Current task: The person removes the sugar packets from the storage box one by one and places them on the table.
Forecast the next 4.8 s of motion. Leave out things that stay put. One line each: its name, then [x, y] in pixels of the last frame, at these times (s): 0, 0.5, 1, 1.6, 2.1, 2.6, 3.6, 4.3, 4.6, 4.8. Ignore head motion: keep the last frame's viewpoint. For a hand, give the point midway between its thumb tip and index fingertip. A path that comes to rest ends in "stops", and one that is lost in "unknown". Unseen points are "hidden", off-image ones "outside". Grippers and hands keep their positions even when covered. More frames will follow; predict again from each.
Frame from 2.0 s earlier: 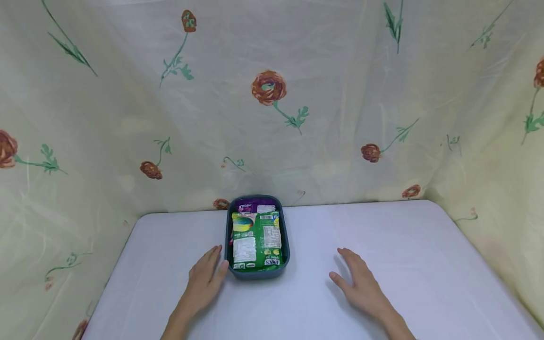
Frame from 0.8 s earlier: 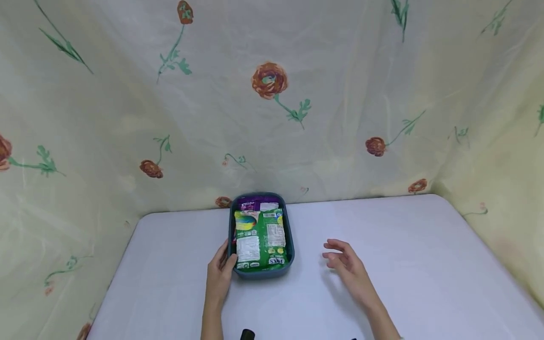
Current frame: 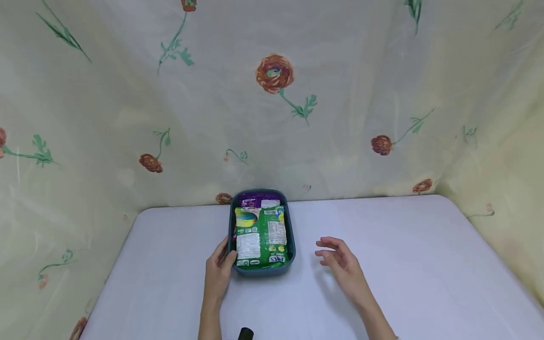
green candy packet: [261, 236] [261, 236] [261, 236] [261, 236] [259, 236] [256, 234] [258, 234] [263, 231] [269, 228] [272, 226]
right hand: [329, 241] [315, 234] [302, 231] [288, 230] [283, 228] [279, 229] [282, 230] [290, 225] [296, 221] [299, 219]

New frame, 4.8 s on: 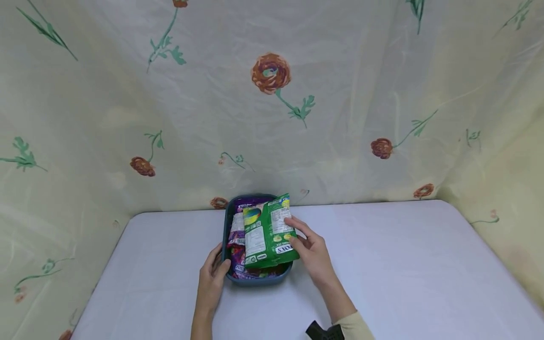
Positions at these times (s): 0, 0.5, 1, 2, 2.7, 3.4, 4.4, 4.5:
green candy packet: [269, 232] [278, 227] [284, 226] [298, 223] [307, 222] [312, 222] stops
right hand: [296, 225] [307, 220] [313, 219] [327, 215] [335, 214] [339, 214] stops

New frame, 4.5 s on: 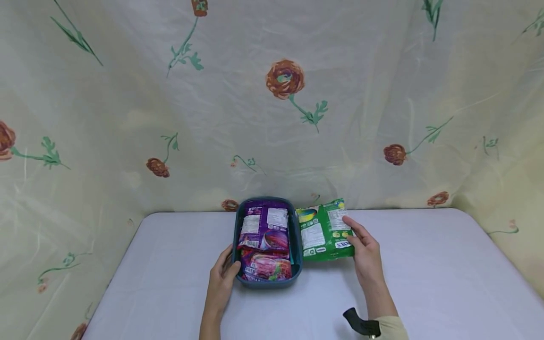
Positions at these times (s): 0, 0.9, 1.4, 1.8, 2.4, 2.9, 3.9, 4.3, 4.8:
right hand: [351, 222] [347, 227] [347, 230] [347, 231] [346, 231] [346, 232] [348, 228] [345, 223] [326, 222]

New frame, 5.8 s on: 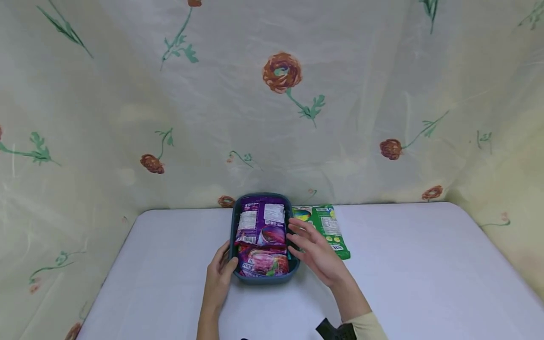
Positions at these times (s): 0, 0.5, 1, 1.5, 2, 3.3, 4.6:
purple candy packet: [261, 223] [261, 223] [260, 223] [261, 224] [262, 222] [262, 224] [281, 226]
right hand: [301, 223] [291, 221] [291, 221] [288, 218] [287, 218] [287, 217] [307, 221]

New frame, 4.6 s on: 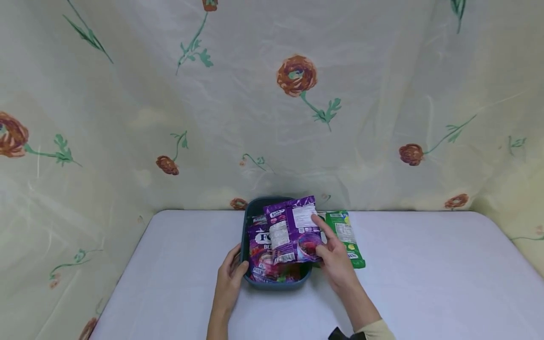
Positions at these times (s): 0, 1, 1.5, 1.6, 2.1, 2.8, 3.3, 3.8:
purple candy packet: [293, 230] [306, 228] [314, 228] [315, 229] [329, 226] [336, 222] [338, 223] [340, 224]
right hand: [320, 226] [336, 223] [345, 221] [347, 222] [358, 219] [366, 218] [368, 218] [370, 218]

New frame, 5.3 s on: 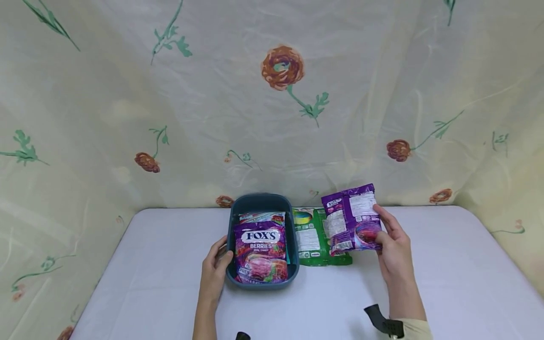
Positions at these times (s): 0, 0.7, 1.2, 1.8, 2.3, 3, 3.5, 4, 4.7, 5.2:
purple candy packet: [352, 219] [356, 221] [357, 223] [359, 224] [360, 230] [361, 232] [358, 233] stops
right hand: [378, 216] [380, 218] [384, 220] [385, 221] [388, 228] [388, 232] [386, 233] [398, 230] [360, 211] [336, 214]

